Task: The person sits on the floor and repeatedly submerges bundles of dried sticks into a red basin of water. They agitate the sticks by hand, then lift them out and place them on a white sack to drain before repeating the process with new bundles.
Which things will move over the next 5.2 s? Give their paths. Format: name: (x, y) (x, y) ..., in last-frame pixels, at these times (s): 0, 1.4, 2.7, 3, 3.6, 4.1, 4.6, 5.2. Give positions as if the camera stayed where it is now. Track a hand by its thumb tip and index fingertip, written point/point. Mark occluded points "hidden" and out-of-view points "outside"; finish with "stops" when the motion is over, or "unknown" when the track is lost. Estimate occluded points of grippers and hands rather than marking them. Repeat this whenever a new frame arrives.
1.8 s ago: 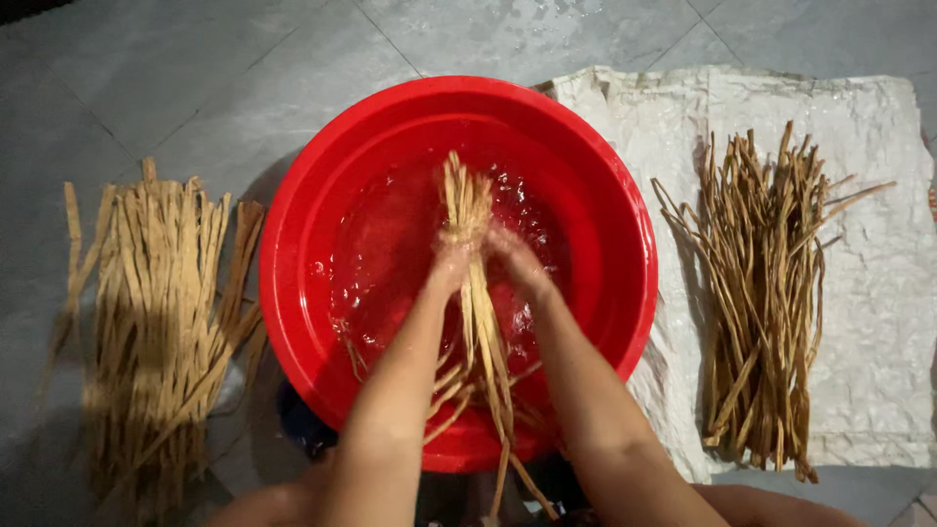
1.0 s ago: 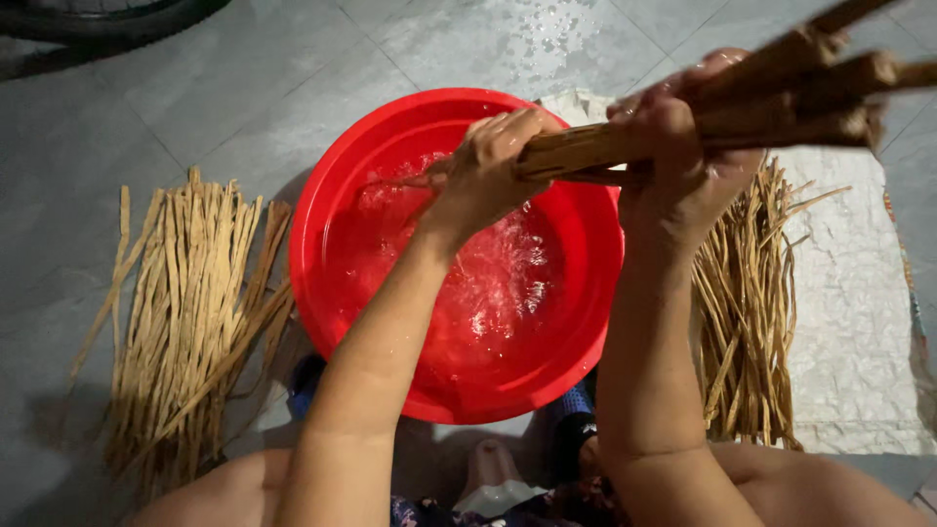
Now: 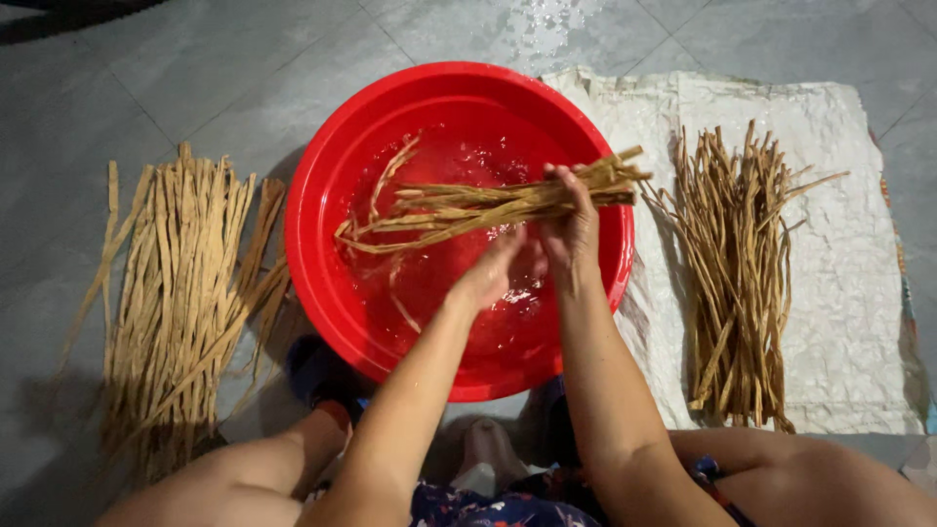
bundle of dried tan sticks: (490, 206) (440, 201) (469, 242) (451, 243) (463, 195) (468, 239) (483, 234) (737, 155)
left hand: (520, 221)/(535, 245) (493, 188)/(497, 187) (479, 287)/(471, 282) (464, 236)/(463, 233) (405, 196)/(403, 206) (467, 247)/(448, 252) (464, 189)/(467, 196) (397, 190)/(396, 202)
right hand: (568, 176)/(575, 167) (537, 190)/(507, 174) (467, 307)/(464, 301) (484, 301)/(486, 289) (513, 250)/(510, 244) (508, 270)/(507, 285) (533, 263)/(520, 256) (919, 312)/outside

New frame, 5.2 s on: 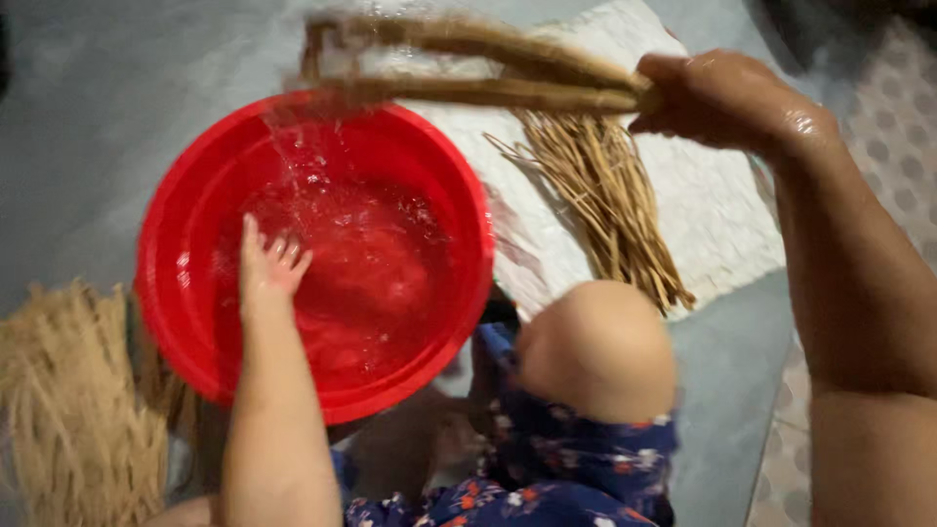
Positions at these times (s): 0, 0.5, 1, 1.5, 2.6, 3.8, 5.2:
bundle of dried tan sticks: (490, 70) (603, 164) (600, 167) hidden hidden hidden hidden
bundle of dried tan sticks: hidden hidden hidden hidden (124, 382) (341, 250) (316, 242)
left hand: (244, 219)/(260, 234) (285, 249)/(285, 249) (288, 231)/(287, 229) outside (158, 406)/(136, 417) (341, 250)/(342, 247) (269, 203)/(299, 189)
right hand: (636, 126)/(648, 103) (619, 239)/(647, 197) (609, 251)/(653, 206) (464, 114)/(433, 71) (328, 284)/(325, 281) (421, 171)/(422, 177) (257, 226)/(278, 179)

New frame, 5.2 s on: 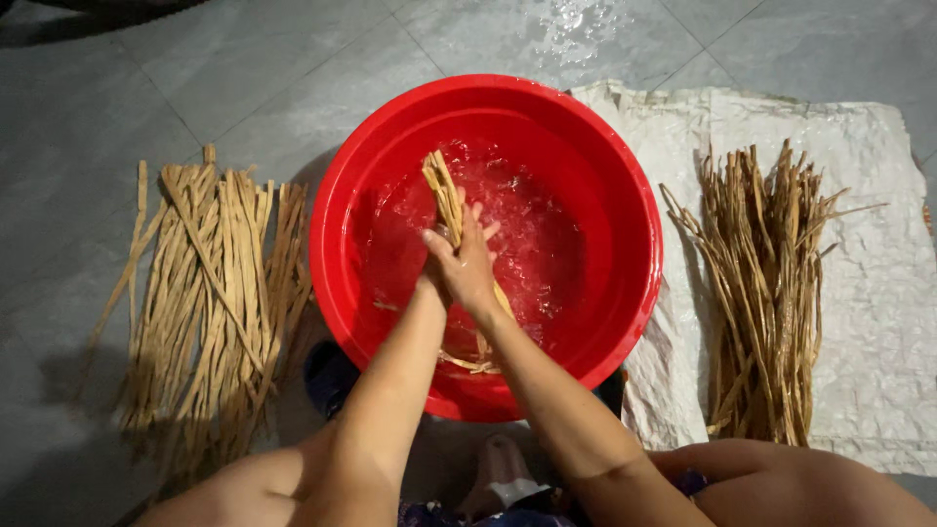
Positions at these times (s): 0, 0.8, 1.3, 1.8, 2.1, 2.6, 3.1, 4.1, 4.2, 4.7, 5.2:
bundle of dried tan sticks: (468, 263) (508, 256) (511, 268) (471, 242) (462, 238) (457, 199) (424, 210) (445, 251) (440, 240) (450, 232) (462, 256)
left hand: (447, 213)/(467, 194) (517, 218)/(510, 210) (464, 235)/(456, 238) (451, 238)/(483, 234) (447, 212)/(483, 214) (470, 169)/(478, 183) (430, 179)/(441, 187) (465, 248)/(468, 250) (458, 242)/(465, 241) (452, 253)/(477, 234) (487, 263)/(498, 269)
right hand: (428, 233)/(461, 189) (493, 197)/(504, 186) (499, 275)/(503, 281) (473, 225)/(472, 208) (464, 234)/(472, 213) (498, 237)/(510, 182) (515, 280)/(515, 278) (498, 252)/(495, 250) (459, 265)/(462, 259) (466, 250)/(471, 227) (530, 260)/(534, 256)

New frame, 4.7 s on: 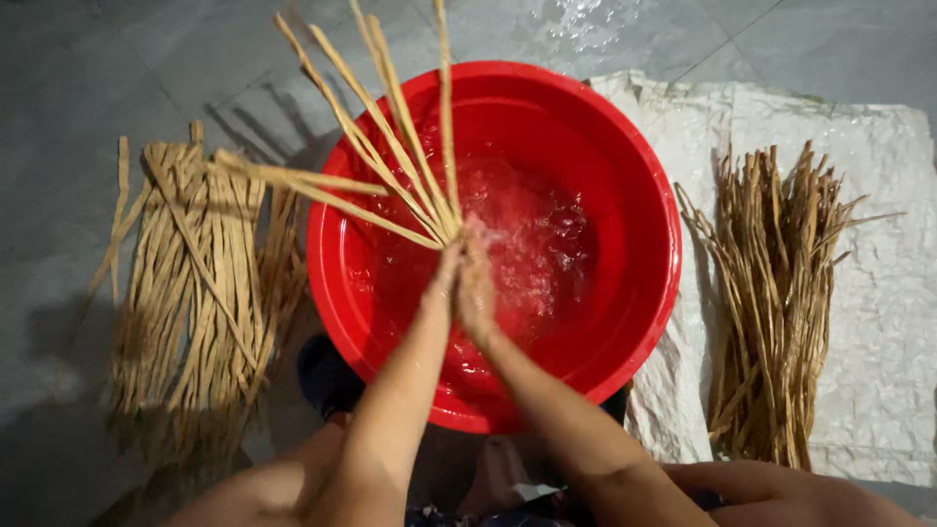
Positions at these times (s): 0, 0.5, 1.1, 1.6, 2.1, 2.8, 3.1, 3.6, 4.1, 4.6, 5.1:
bundle of dried tan sticks: (447, 227) (458, 251) (489, 250) (516, 267) (459, 246) (483, 271) (490, 280) (490, 284) (484, 274) (491, 288) (481, 278)
left hand: (448, 247)/(474, 229) (483, 259)/(494, 265) (504, 279)/(512, 285) (526, 322)/(516, 320) (451, 227)/(476, 223) (495, 253)/(481, 249) (502, 265)/(498, 273) (464, 226)/(482, 249) (486, 216)/(500, 223) (443, 226)/(453, 236) (503, 264)/(477, 245)
right hand: (464, 247)/(469, 223) (527, 257)/(531, 252) (506, 257)/(509, 243) (511, 257)/(514, 254) (469, 223)/(468, 225) (510, 244)/(516, 238) (512, 233)/(514, 235) (504, 240)/(495, 244) (489, 211)/(497, 210) (531, 247)/(526, 256) (502, 235)/(500, 237)

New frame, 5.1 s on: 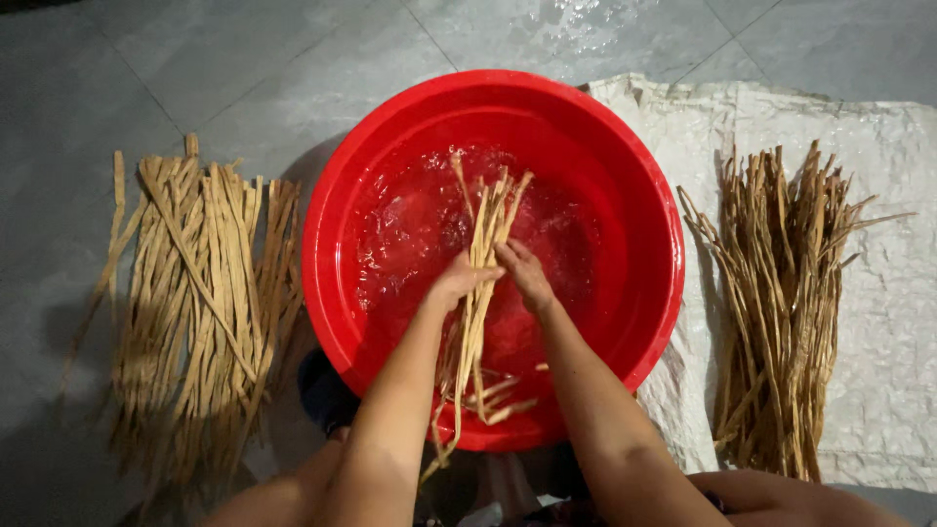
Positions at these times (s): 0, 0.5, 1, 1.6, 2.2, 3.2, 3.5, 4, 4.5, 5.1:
bundle of dried tan sticks: (479, 285) (510, 262) (483, 251) (439, 311) (496, 251) (532, 272) (520, 278) (511, 281) (522, 314) (504, 284)
left hand: (501, 271)/(473, 250) (527, 247)/(519, 229) (503, 192)/(492, 183) (449, 279)/(447, 278) (524, 214)/(534, 206) (551, 296)/(562, 267) (552, 297)/(554, 268) (554, 280)/(549, 265) (549, 286)/(563, 275) (553, 273)/(547, 264)
right hand: (500, 242)/(497, 242) (522, 220)/(505, 218) (551, 220)/(534, 214) (523, 261)/(511, 261) (547, 209)/(517, 176) (811, 278)/(773, 142) (744, 269)/(681, 173) (718, 204)/(684, 154) (597, 263)/(591, 198) (649, 252)/(674, 153)

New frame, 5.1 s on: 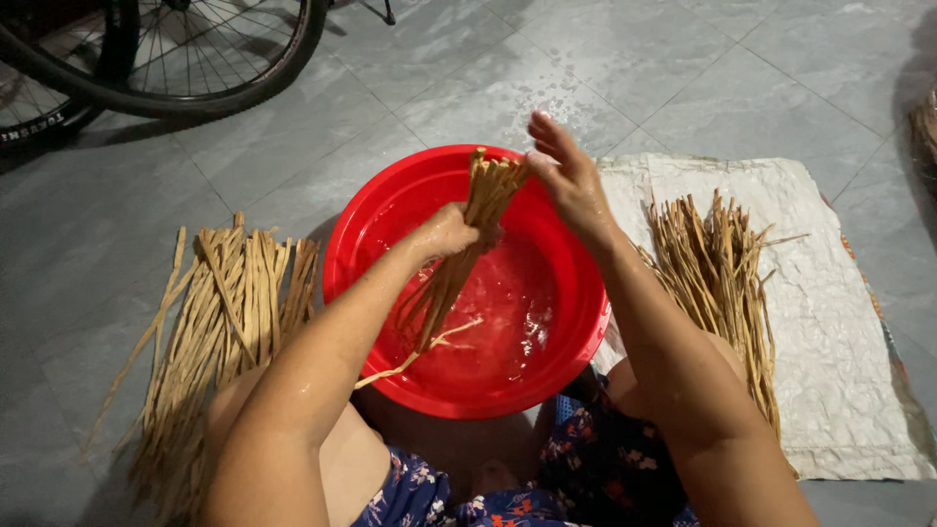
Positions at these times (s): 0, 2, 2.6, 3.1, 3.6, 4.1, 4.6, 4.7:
bundle of dried tan sticks: (466, 246) (537, 204) (539, 196) (533, 161) (496, 253) (473, 260) (453, 249) (460, 267)
left hand: (498, 232)/(495, 231) outside outside (456, 264)/(462, 243) (434, 315)/(428, 307) (432, 292)/(443, 303) (422, 216)/(436, 209) (424, 227)/(446, 227)
right hand: (522, 164)/(530, 117) (561, 141)/(557, 143) (565, 132)/(561, 134) (556, 145)/(553, 142) (491, 296)/(492, 289) (432, 292)/(435, 287) (478, 209)/(476, 228) (504, 219)/(498, 238)

